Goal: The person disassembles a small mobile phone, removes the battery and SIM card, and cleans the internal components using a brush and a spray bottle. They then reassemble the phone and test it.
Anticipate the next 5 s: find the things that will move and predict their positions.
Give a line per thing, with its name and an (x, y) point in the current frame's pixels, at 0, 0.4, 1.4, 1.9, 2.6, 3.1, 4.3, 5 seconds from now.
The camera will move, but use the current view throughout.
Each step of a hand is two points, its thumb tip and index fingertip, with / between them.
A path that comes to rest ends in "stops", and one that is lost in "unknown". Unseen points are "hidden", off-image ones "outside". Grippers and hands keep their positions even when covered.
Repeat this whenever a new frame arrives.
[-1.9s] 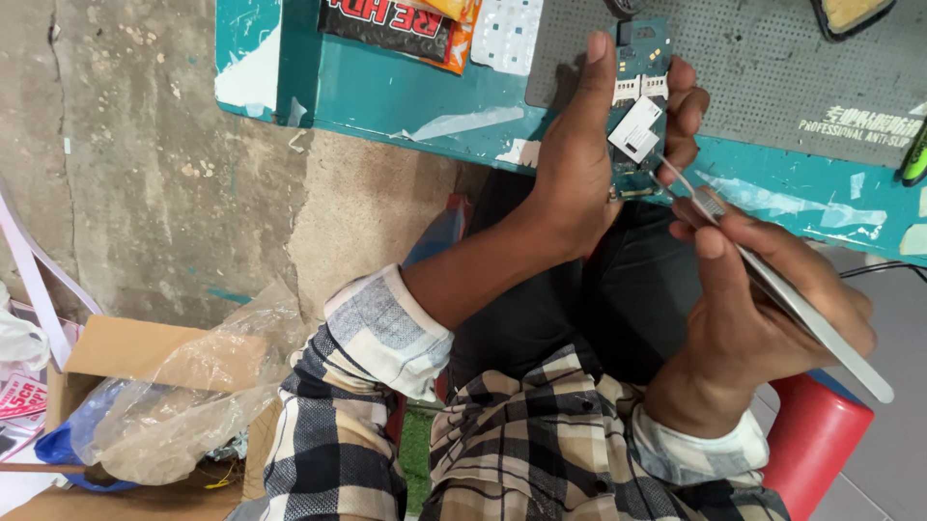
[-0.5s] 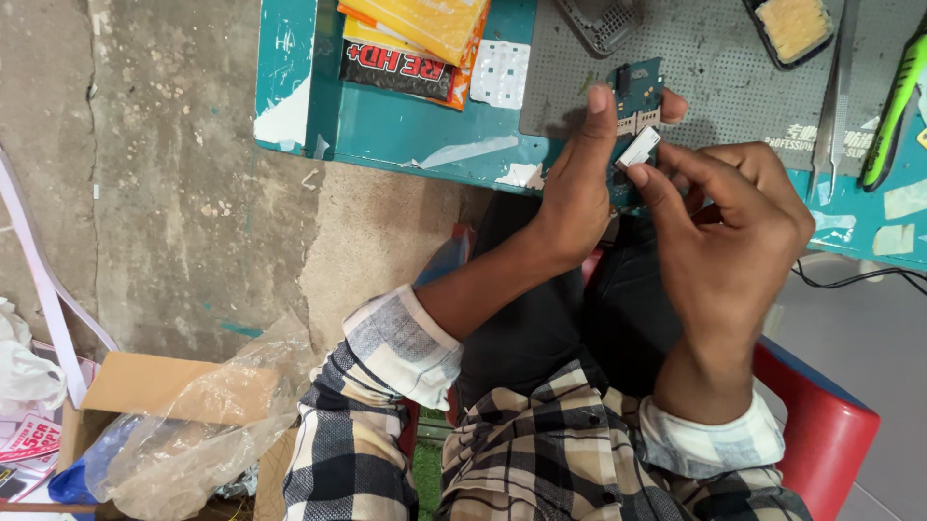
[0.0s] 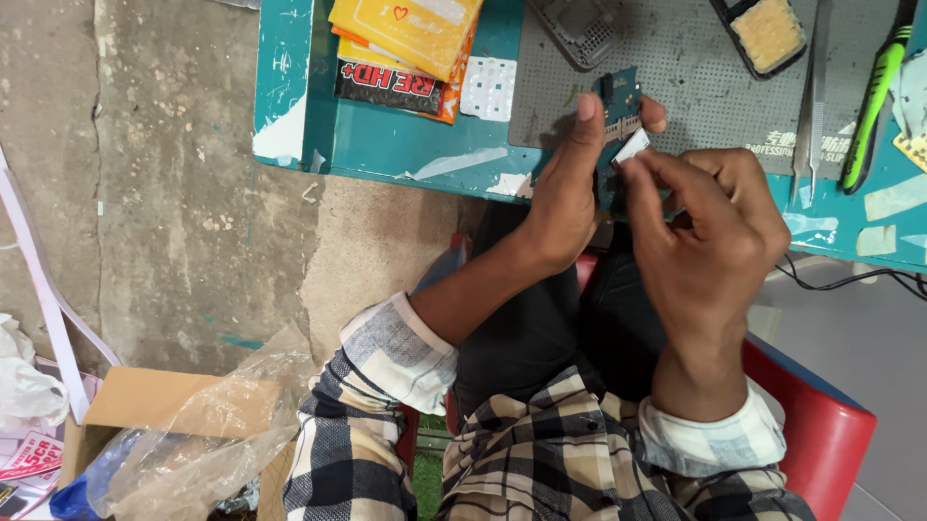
green phone circuit board: (620, 137) (620, 137) (657, 108) (595, 100) (608, 98) (625, 96) (622, 100) (618, 102)
small white square sticker: (632, 148) (637, 150) (743, 134) (734, 99) stops
clear spray bottle: hidden hidden outside outside outside (668, 275) (676, 271) (676, 276)
left hand: (575, 103)/(652, 122) (581, 109)/(651, 121) (608, 90)/(686, 69) (545, 47)/(628, 67) (552, 52)/(640, 67) (576, 50)/(669, 74) (573, 51)/(659, 84) (569, 48)/(657, 84)
right hand: (627, 171)/(653, 148) (617, 170)/(653, 153) (710, 151)/(750, 119) outside outside (616, 227)/(683, 131) stops

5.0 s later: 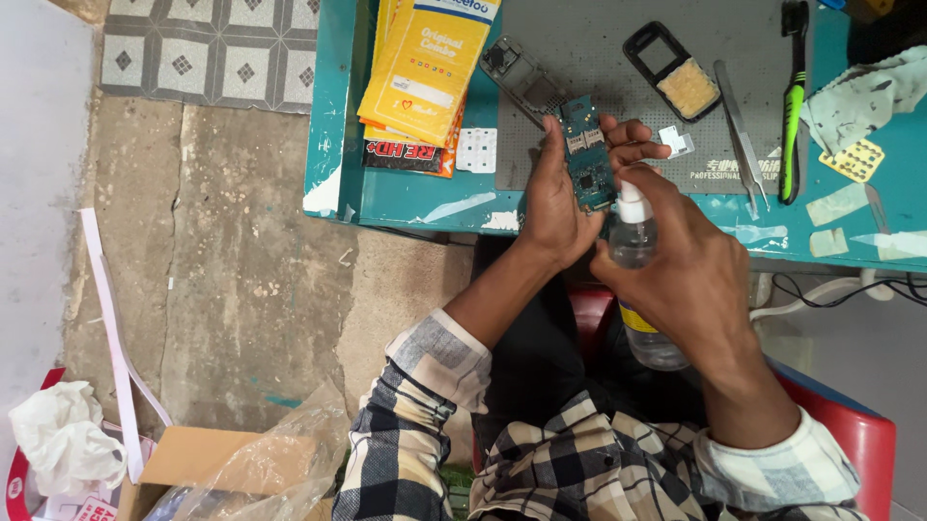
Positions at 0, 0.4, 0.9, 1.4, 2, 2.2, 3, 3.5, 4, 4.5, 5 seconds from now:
green phone circuit board: (585, 153) (586, 154) (578, 157) (580, 158) (589, 149) (590, 149) (603, 149) (601, 149) (601, 148) (604, 147) (598, 154)
clear spray bottle: (642, 282) (719, 272) outside hidden hidden hidden hidden hidden (909, 175) stops
green and black toothbrush: (792, 103) (792, 103) (792, 103) (792, 103) (775, 94) (800, 87) (701, 144) (720, 89) (707, 106) (712, 110) (697, 119)
left hand: (541, 117)/(613, 136) (542, 121)/(614, 134) (530, 123)/(606, 126) (535, 124)/(611, 121) (547, 117)/(622, 126) (548, 115)/(624, 126) (561, 115)/(632, 125) (563, 114)/(637, 122) (563, 116)/(629, 120) (570, 118)/(640, 128) (567, 125)/(631, 127)
right hand: (598, 246)/(631, 165) (682, 243)/(800, 173) outside (890, 119)/outside (795, 123)/(808, 116) (801, 110)/(804, 106) (620, 168)/(627, 154) (609, 160)/(618, 139) (612, 138)/(624, 139) (619, 162)/(629, 145) (612, 158)/(620, 149)

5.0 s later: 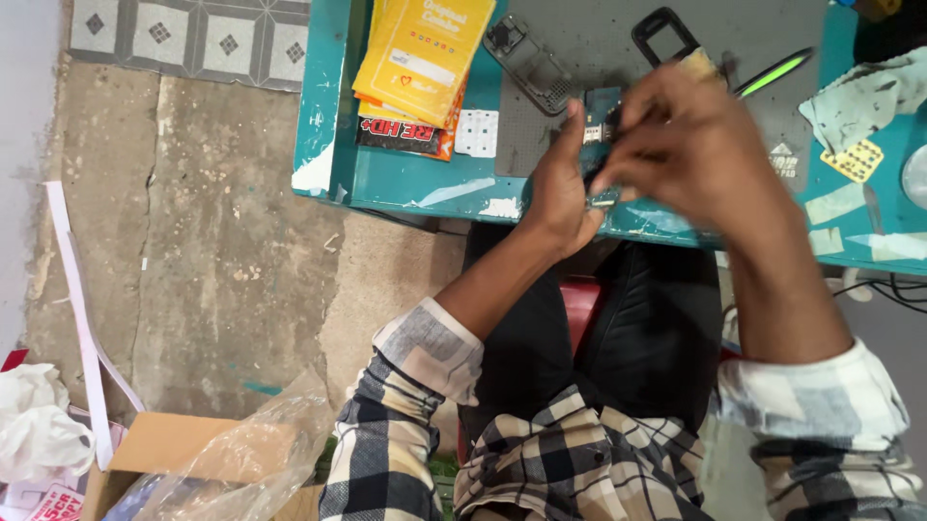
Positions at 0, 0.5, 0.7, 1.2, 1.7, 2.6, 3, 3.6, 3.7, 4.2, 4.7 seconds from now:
green phone circuit board: (600, 145) (598, 145) (597, 142) (591, 137) stops
green and black toothbrush: (705, 111) (706, 112) (722, 122) (721, 168) (723, 155) (723, 158) (717, 187) (713, 170) (705, 175) (713, 176) (700, 178)
left hand: (569, 113)/(634, 119) (564, 110)/(626, 118) (558, 104)/(624, 120) (549, 100)/(622, 106) (550, 98)/(621, 110) (540, 101)/(609, 115) (549, 96)/(616, 116) stops
right hand: (615, 148)/(624, 140) (601, 151)/(622, 132) (624, 148)/(639, 134) (621, 186)/(644, 163) (613, 179)/(634, 156) (636, 165)/(655, 154) (631, 205)/(662, 176) (614, 198)/(646, 174) (614, 200)/(642, 175) (611, 188)/(635, 167) (612, 190)/(640, 165)

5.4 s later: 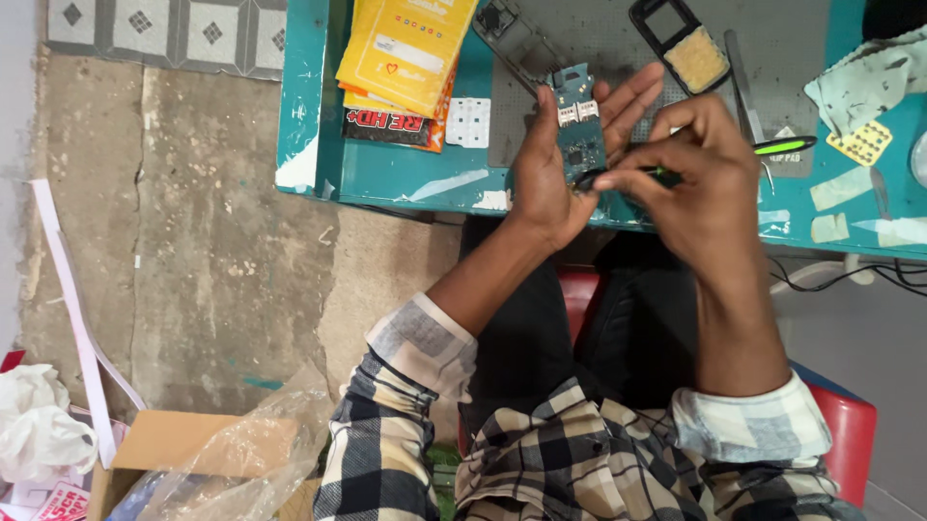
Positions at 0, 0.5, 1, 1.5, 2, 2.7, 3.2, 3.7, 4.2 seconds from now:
green phone circuit board: (578, 126) (583, 125) (596, 124) (595, 127) (593, 129) (591, 126) (586, 121) stops
green and black toothbrush: (694, 162) (708, 149) (718, 67) (707, 70) (688, 86) (704, 86) (714, 84) (695, 105) (696, 111)
left hand: (535, 83)/(607, 100) (540, 87)/(609, 95) (566, 86)/(630, 96) (564, 82)/(624, 97) (563, 88)/(621, 93) (554, 91)/(613, 101) (548, 98)/(604, 101) (544, 88)/(603, 102) (538, 84)/(601, 93)
right hand: (611, 180)/(635, 156) (602, 179)/(627, 150) (612, 151)/(621, 122) (614, 118)/(624, 108) (604, 155)/(613, 133) (590, 140)/(608, 111) (597, 126)/(613, 113) (596, 120)/(605, 116) (600, 131)/(616, 117)

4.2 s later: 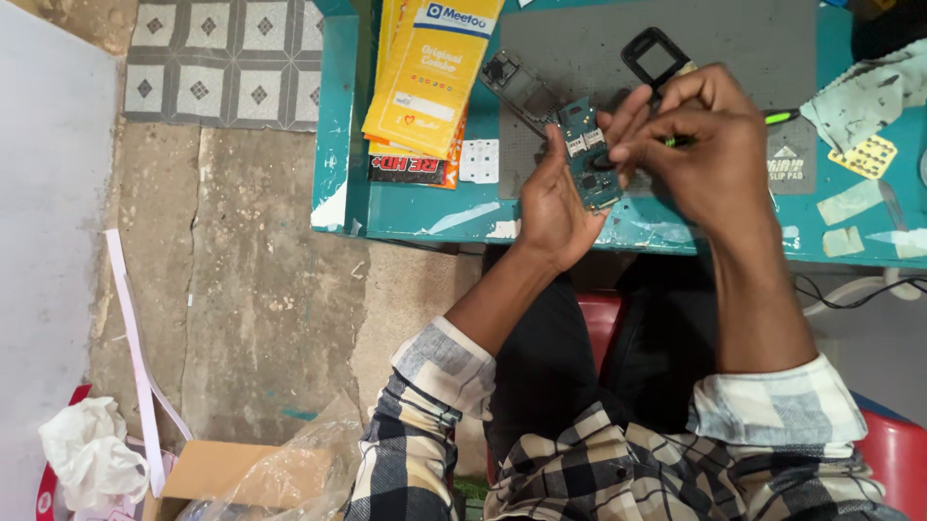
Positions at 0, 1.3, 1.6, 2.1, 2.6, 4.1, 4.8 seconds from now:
green phone circuit board: (589, 153) (599, 154) (598, 151) (599, 156) (600, 162) (603, 173) (602, 171)
green and black toothbrush: (695, 137) (695, 112) (764, 80) (758, 156) (763, 166) (781, 179) (777, 174)
left hand: (544, 122)/(604, 126) (563, 126)/(620, 126) (560, 121)/(619, 133) (560, 123)/(629, 131) (560, 131)/(630, 143) stops
right hand: (605, 161)/(620, 148) (601, 181)/(613, 159) (640, 171)/(661, 144) (686, 170)/(702, 144) (679, 184)/(695, 159) (705, 189)/(737, 161) (703, 175)/(732, 151)

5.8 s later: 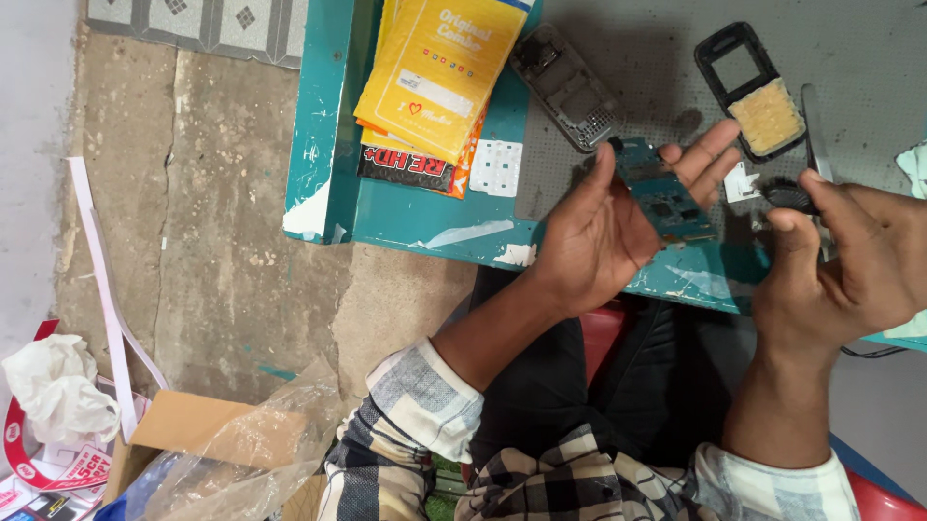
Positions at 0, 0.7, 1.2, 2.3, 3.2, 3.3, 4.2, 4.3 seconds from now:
green phone circuit board: (660, 192) (661, 202) (654, 211) (642, 177) (633, 175) (630, 179) (620, 176) (622, 171)
green and black toothbrush: (855, 224) (848, 223) (853, 226) (751, 202) (768, 191) (754, 206) (745, 199) (818, 190)
left hand: (598, 139)/(676, 170) (603, 146)/(684, 177) (611, 147)/(692, 189) (616, 120)/(730, 136) (599, 126)/(667, 161) (595, 117)/(656, 176) (582, 125)/(653, 155) (587, 120)/(652, 154)
right hand: (766, 221)/(802, 189) (770, 223)/(803, 189) (758, 227)/(800, 195) (659, 197)/(649, 199) (681, 187)/(668, 180) (664, 197)/(655, 188) (668, 191)/(645, 186) (702, 175)/(688, 167)

